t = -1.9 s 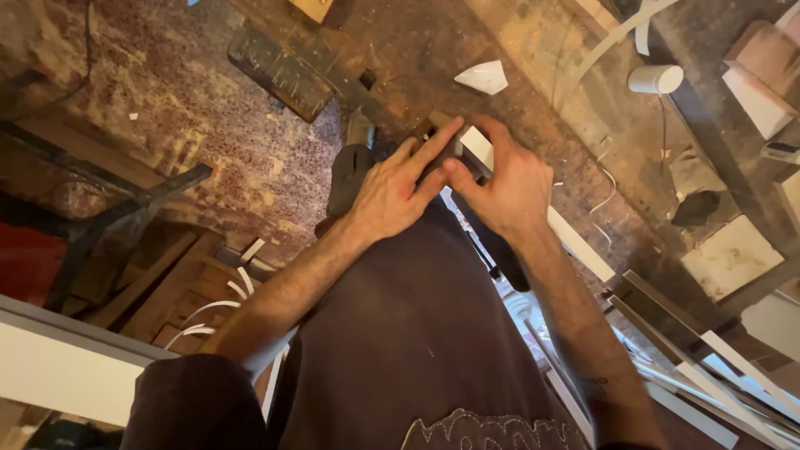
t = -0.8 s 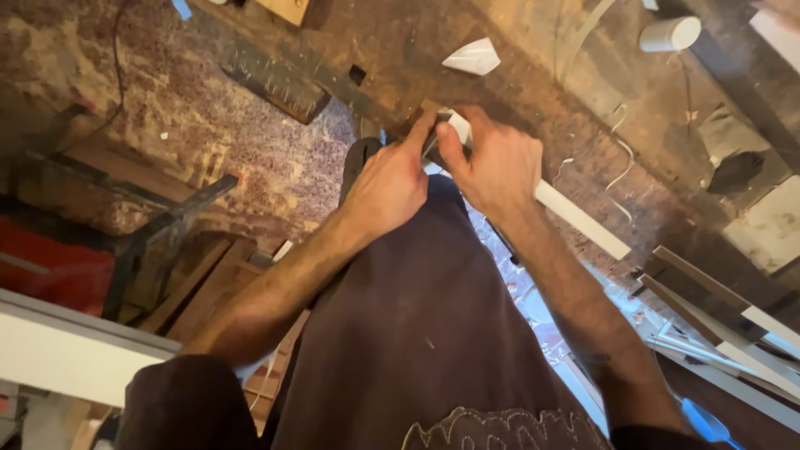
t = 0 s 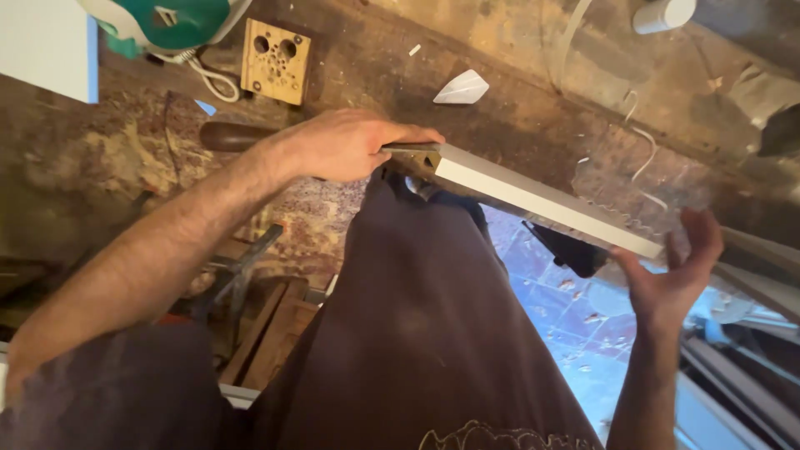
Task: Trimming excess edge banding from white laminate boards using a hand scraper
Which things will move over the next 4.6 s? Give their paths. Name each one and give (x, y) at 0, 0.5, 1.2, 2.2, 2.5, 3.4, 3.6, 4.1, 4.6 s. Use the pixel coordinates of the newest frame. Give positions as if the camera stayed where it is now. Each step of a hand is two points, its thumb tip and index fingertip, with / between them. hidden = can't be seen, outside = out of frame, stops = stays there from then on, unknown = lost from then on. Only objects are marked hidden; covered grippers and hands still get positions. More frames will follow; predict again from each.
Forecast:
wide chisel with wooden handle: (319, 144) (344, 108) (339, 93) (452, 129) (560, 166) (599, 201) (528, 219) (479, 207) (481, 204)
white laminate board: (544, 204) (554, 192) (549, 195) (586, 210) (582, 211) (614, 227) (610, 220) (572, 211) (572, 208)
curly white edge banding shaving: hidden hidden hidden (556, 155) (617, 156) (693, 228) (715, 251) (635, 156) hidden
left hand: (380, 151)/(443, 137) (398, 144)/(457, 139) (370, 124)/(448, 139) (537, 189)/(521, 198) (626, 229)/(603, 232) (643, 244)/(610, 227) (585, 245)/(589, 210) (555, 212)/(558, 196) (556, 210)/(563, 191)
right hand: (616, 252)/(702, 215) (615, 214)/(633, 209) (614, 200)/(632, 212) (645, 214)/(649, 225) (624, 224)/(651, 225) (646, 257)/(700, 223) (723, 257)/(699, 234) (634, 221)/(692, 186) (636, 320)/(634, 320)

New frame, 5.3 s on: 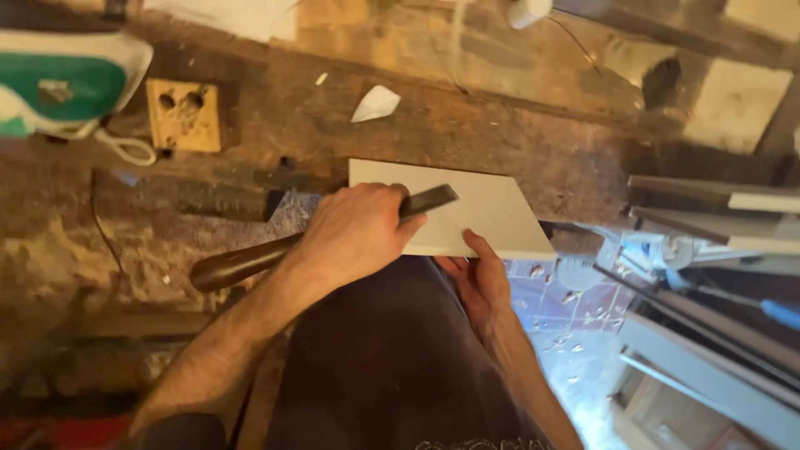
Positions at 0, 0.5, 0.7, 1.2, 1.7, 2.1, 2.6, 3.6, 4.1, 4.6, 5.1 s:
wide chisel with wooden handle: (328, 238) (243, 253) (253, 284) (292, 277) (308, 263) (314, 256) (326, 251) (277, 228) (234, 175) (247, 157) (253, 150)
white laminate board: (444, 215) (611, 101) (497, 154) (446, 190) (428, 208) (441, 203) (448, 195) (458, 191) (461, 189) (472, 179) (480, 174)
left hand: (419, 221)/(401, 206) (285, 217)/(268, 165) (278, 246)/(275, 189) (326, 239)/(318, 196) (333, 220)/(326, 178) (346, 215)/(339, 171) (342, 225)/(342, 170) (318, 202)/(335, 154) (310, 172)/(351, 143) (323, 168)/(363, 158) (301, 168)/(368, 163)
right hand: (464, 232)/(455, 231) (628, 161)/(640, 148) (499, 176)/(521, 158) (437, 209)/(450, 186) (355, 212)/(358, 155) (351, 202)/(359, 162) (352, 194)/(364, 160) (363, 196)/(368, 135) (513, 214)/(539, 190) (526, 191)/(542, 183) (534, 176)/(550, 168)

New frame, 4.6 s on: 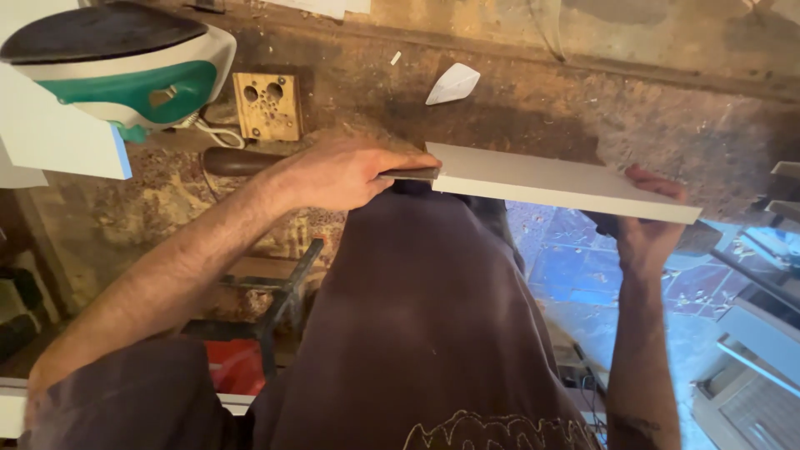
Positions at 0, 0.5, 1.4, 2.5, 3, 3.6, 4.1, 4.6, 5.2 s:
wide chisel with wooden handle: (321, 167) (326, 161) (307, 161) (627, 173) (614, 209) (515, 248) (494, 247) (152, 431) outside
white laminate board: (556, 183) (567, 175) (583, 178) (739, 247) (761, 256) outside (629, 323) (141, 440) outside
curly white edge banding shaving: hidden hidden hidden (704, 153) (746, 144) (760, 139) hidden hidden hidden
left hand: (392, 178)/(435, 164) (371, 177)/(439, 170) (402, 179)/(444, 173) (712, 213)/(683, 209) (694, 219)/(656, 206) (575, 226)/(578, 202) (554, 228)/(564, 222) (157, 402)/(143, 375) (92, 431)/(98, 412)
right hand: (622, 200)/(645, 189) (636, 183)/(659, 170) (654, 163)/(665, 170) (643, 198)/(679, 187) (649, 204)/(686, 184) (713, 186)/(729, 153) (662, 280)/(696, 252) (345, 299)/(334, 271) (38, 186)/(51, 172)

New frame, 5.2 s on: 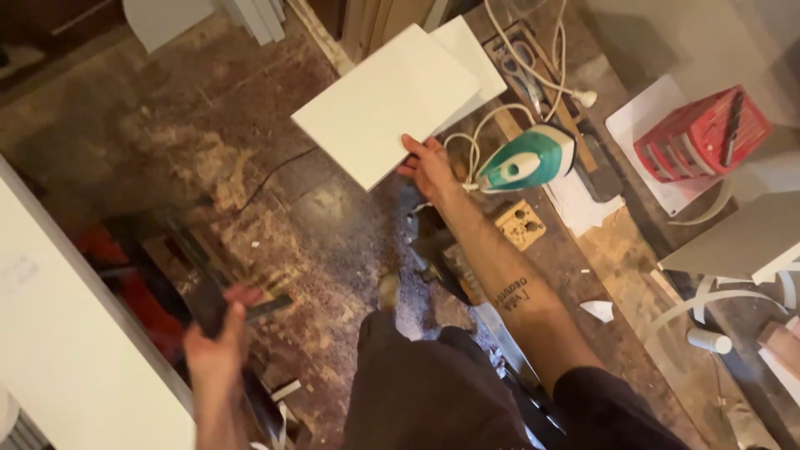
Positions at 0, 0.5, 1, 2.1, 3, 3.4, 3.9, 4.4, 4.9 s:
wide chisel with wooden handle: (231, 363) (284, 330) (300, 316) (564, 408) (565, 359) (594, 373) (616, 379) (613, 377) (610, 376)
white laminate board: (385, 106) (418, 94) (425, 91) (417, 145) stops
white laminate board: (744, 240) (744, 240) (744, 240) (744, 240) (736, 364) (642, 403) (679, 415) (681, 420) (685, 422)
left hand: (237, 303)/(238, 290) (297, 280)/(299, 270) (317, 276)/(317, 268) (602, 413)/(594, 391) (604, 358)/(596, 328) (627, 367)/(634, 336) (656, 374)/(658, 348) (658, 380)/(653, 349) (629, 372)/(647, 344)
right hand: (404, 137)/(408, 137) (426, 130)/(435, 139) (441, 130)/(439, 136) outside (783, 430)/outside (674, 446)/(683, 426) (653, 380)/(659, 357) (645, 362)/(647, 353) (651, 360)/(654, 355)

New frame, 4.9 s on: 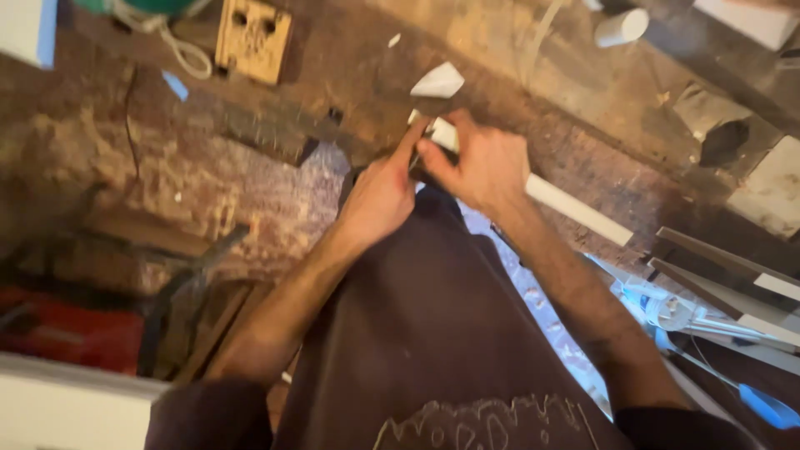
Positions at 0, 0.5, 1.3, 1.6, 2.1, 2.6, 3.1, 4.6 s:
wide chisel with wooden handle: (381, 194) (386, 192) (338, 114) (351, 109) (351, 88) (375, 63) (379, 71) (610, 175)
white laminate board: (528, 184) (530, 185) (546, 174) (550, 190) (547, 190) (550, 192) (553, 188) (545, 209)
left hand: (404, 174)/(423, 119) (406, 168)/(430, 112) (388, 131)/(451, 126) (401, 130)/(462, 132) (403, 119)/(462, 138) (429, 127)/(468, 135) (411, 112)/(473, 128) (655, 234)/(633, 235)
right hand: (423, 143)/(449, 125) (425, 148)/(450, 125) (592, 216)/(625, 208) (602, 213)/(641, 199) (608, 194)/(629, 200) (612, 203)/(633, 207) (610, 205)/(634, 202) (605, 219)/(628, 222)

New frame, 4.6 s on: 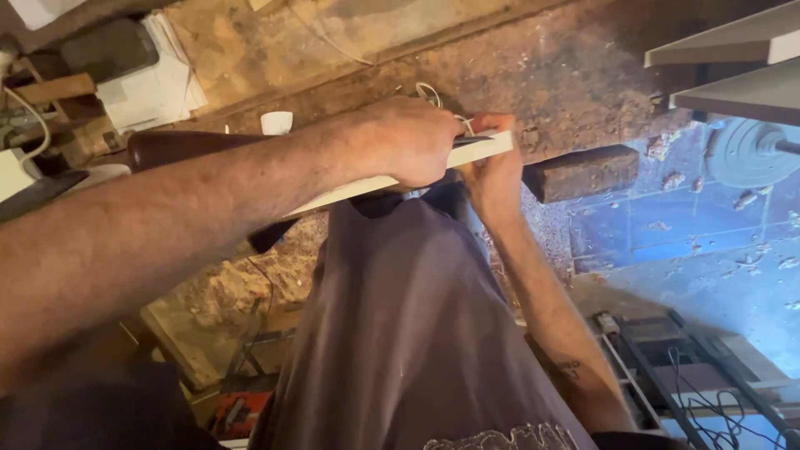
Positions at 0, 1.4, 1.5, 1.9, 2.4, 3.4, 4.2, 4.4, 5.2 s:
wide chisel with wooden handle: (312, 148) (183, 267) (136, 270) (130, 328) (184, 318) (211, 287) (207, 276) (151, 277) (120, 236)
white laminate board: (394, 175) (371, 184) (385, 147) (289, 175) (307, 212) (262, 228) (272, 212) (247, 216) (337, 176)
curly white edge banding shaving: (434, 98) (549, 66) stops
left hand: (440, 152)/(438, 162) (206, 241)/(207, 228) (157, 249)/(161, 225) (124, 305)/(127, 257) (174, 294)/(176, 252) (218, 262)/(199, 214) (210, 254)/(208, 205) (174, 258)/(182, 209) (164, 232)/(198, 204)
right hand: (440, 149)/(477, 129) (416, 199)/(427, 186) (424, 182)/(451, 160) (293, 194)/(310, 168) (287, 225)/(299, 194) (208, 247)/(215, 203) (209, 244)/(217, 204) (241, 240)/(213, 185) (359, 171)/(388, 152)

